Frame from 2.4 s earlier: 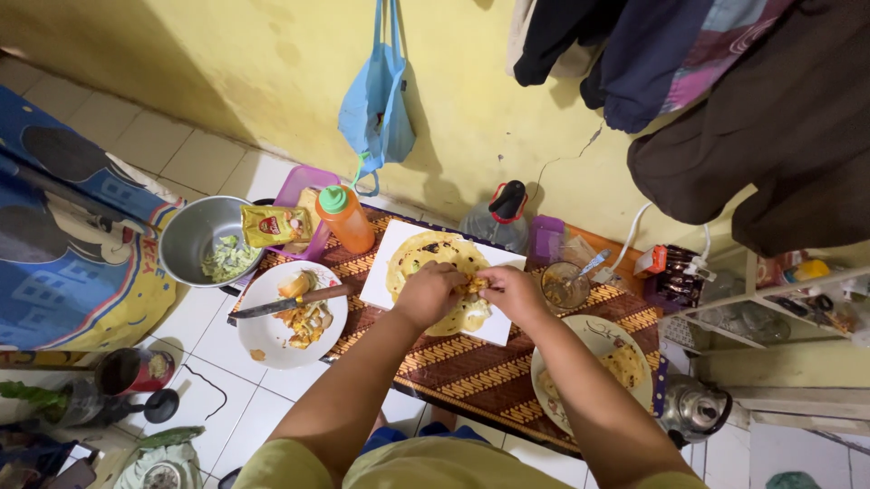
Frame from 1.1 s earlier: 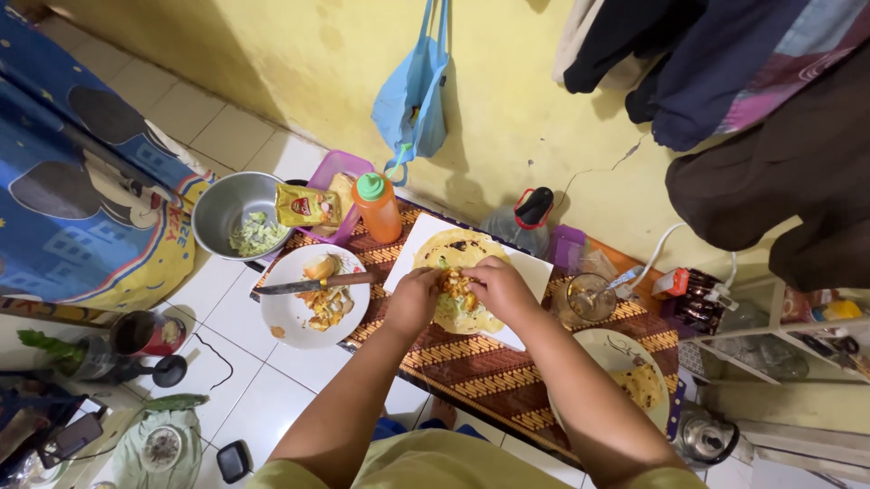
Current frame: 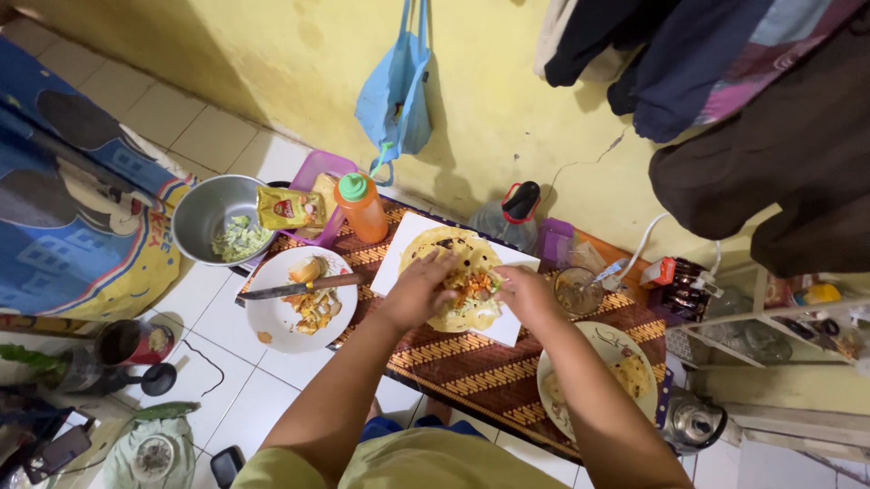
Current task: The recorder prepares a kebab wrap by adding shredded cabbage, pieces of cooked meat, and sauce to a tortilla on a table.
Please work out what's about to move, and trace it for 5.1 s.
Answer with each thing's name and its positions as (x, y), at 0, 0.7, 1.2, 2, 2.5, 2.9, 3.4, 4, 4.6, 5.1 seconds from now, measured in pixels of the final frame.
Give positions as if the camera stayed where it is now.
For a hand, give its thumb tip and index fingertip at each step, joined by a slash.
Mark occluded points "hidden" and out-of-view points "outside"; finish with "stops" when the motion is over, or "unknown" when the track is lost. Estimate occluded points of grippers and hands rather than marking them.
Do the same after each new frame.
pinch of cooked meat pieces: hidden hidden hidden (294, 310) (335, 289) (463, 277) (475, 282) hidden hidden hidden
left hand: (453, 296)/(458, 258) (258, 335)/(251, 314) (256, 343)/(254, 325) (256, 338)/(254, 320) (333, 297)/(333, 288) (405, 284)/(404, 276) (458, 296)/(465, 270) (290, 312)/(282, 289) (252, 333)/(251, 320) (257, 335)/(252, 318)
right hand: (497, 296)/(496, 269) (321, 323)/(314, 305) (300, 324)/(294, 326) (304, 313)/(303, 307) (345, 289)/(346, 285) (466, 273)/(467, 269) (482, 279)/(488, 271) (366, 283)/(366, 272) (295, 317)/(275, 311) (308, 295)/(308, 282)

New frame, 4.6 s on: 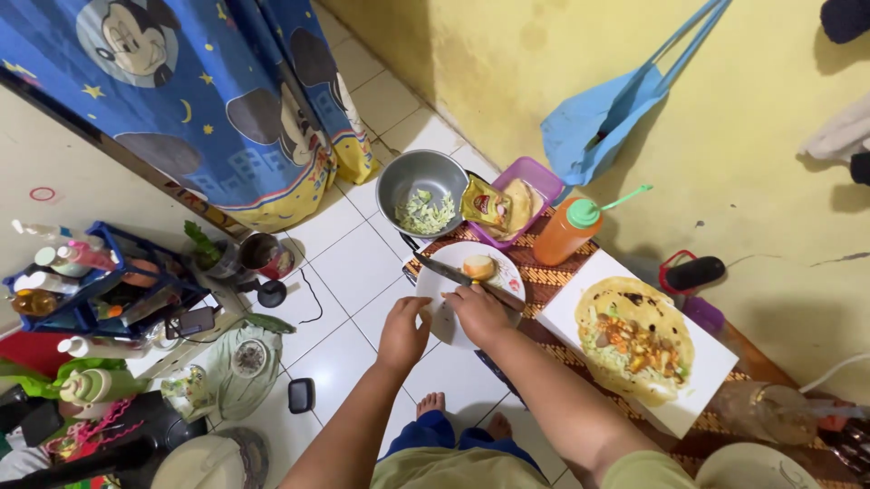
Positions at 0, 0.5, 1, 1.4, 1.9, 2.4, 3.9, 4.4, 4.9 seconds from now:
clump of cooked meat pieces: hidden (474, 284) (487, 288) (503, 288) (675, 350) (671, 359) (678, 364) stops
left hand: (427, 313)/(429, 300) (427, 315)/(427, 296) (427, 310)/(426, 292) (463, 288)/(464, 274) (574, 332)/(576, 317) (594, 362)/(576, 333) (636, 371)/(651, 348) stops
right hand: (461, 311)/(445, 297) (476, 293)/(479, 281) (495, 289)/(495, 275) (512, 289)/(509, 275) (680, 346)/(680, 327) (681, 354)/(677, 343) (685, 352)/(679, 337) (655, 366)/(663, 343) (683, 378)/(679, 341)

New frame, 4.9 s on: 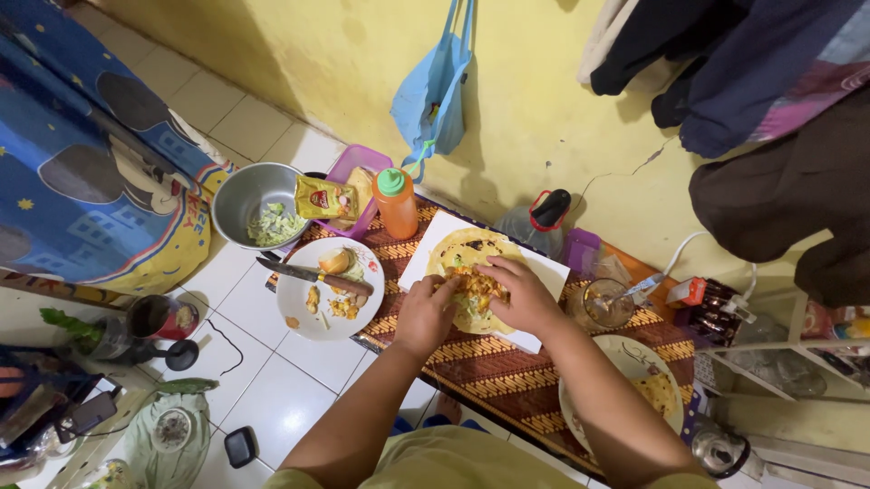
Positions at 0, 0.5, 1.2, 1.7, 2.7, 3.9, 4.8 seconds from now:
yellow mayonnaise pouch: (326, 200) (326, 200) (332, 198) (338, 156) (537, 287) (506, 278) (505, 262)
left hand: (453, 307)/(459, 279) (332, 275)/(322, 256) (307, 195)/(305, 197) (310, 136)/(306, 133) (537, 305)/(531, 312) (492, 279)/(513, 287) (486, 262)/(508, 262)
right hand: (494, 296)/(480, 266) (426, 259)/(417, 242) (350, 219)/(345, 207) (343, 169)/(360, 127) (534, 278)/(532, 284) (492, 270)/(513, 271) (492, 252)/(510, 251)

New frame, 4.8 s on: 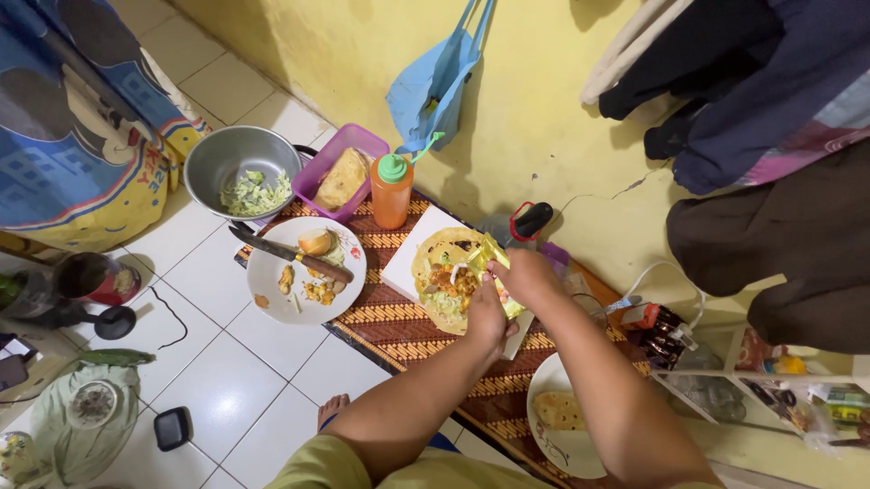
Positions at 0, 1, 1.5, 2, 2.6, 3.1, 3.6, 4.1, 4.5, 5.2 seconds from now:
yellow mayonnaise pouch: (498, 276) (514, 299) (521, 323) (533, 323) (540, 323) (496, 298) (476, 281) (496, 275) (523, 283) (429, 270)
left hand: (482, 274)/(502, 276) (503, 294)/(522, 303) (509, 317)/(526, 326) (524, 316)/(543, 322) (532, 317)/(549, 323) (482, 292)/(504, 298) (459, 278)/(483, 284) (472, 284)/(492, 313) (375, 286)/(401, 299) (374, 292)/(379, 273)
right hand: (489, 264)/(506, 266) (509, 286)/(526, 284) (514, 307)/(528, 312) (531, 308)/(542, 311) (539, 308)/(551, 312) (486, 281)/(501, 283) (464, 267)/(478, 266) (484, 261)/(489, 265) (519, 269)/(516, 267) (437, 270)/(446, 249)

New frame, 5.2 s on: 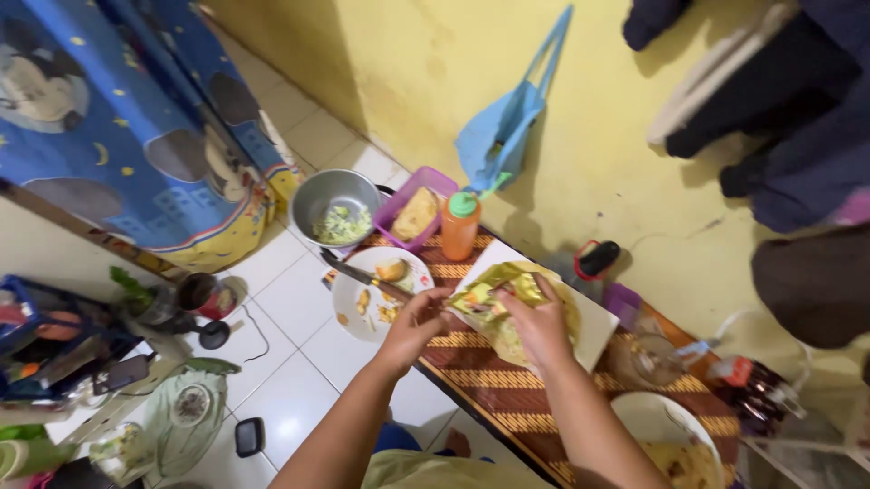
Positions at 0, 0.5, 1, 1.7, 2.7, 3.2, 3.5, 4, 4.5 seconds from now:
yellow mayonnaise pouch: (492, 295) (413, 213) (425, 207) (428, 216) stops
knife with wooden handle: (371, 280) (371, 280) (371, 280) (371, 280) (371, 280) (373, 275) (403, 275) (427, 282) (339, 199)
left hand: (444, 311)/(448, 294) (322, 263)/(317, 243) (288, 251)/(292, 242) (326, 261)/(332, 257) (347, 300)/(346, 287) (361, 302)/(357, 292) (359, 305)/(344, 292) stops
right hand: (502, 293)/(511, 274) (409, 210)/(412, 213) (418, 203)/(423, 202) (416, 236)/(430, 228) (407, 292)/(411, 273) (397, 315)/(403, 301) (423, 336)/(428, 325) (443, 351)/(457, 341) (386, 267)/(408, 241)

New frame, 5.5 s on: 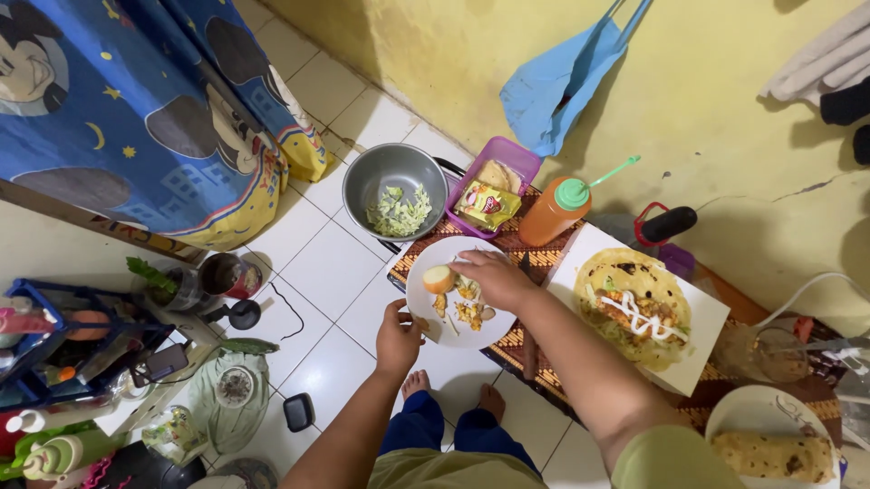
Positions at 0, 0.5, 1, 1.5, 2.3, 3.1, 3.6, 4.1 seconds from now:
pinch of onion slices: hidden (470, 280) (462, 274) (479, 266) (630, 268) (664, 311) (663, 323) (679, 331)
left hand: (419, 319)/(408, 302) (421, 318)/(411, 303) (423, 319)/(407, 301) (418, 313)/(403, 298) (531, 291)/(531, 276) (667, 349)/(661, 298) (668, 344)/(667, 314) (671, 344)/(673, 320)
right hand: (488, 281)/(453, 263) (481, 282)/(469, 280) (474, 280)/(455, 265) (477, 273)/(472, 267) (624, 273)/(619, 263) (658, 312)/(656, 302) (667, 332)/(664, 314) (692, 337)/(681, 316)

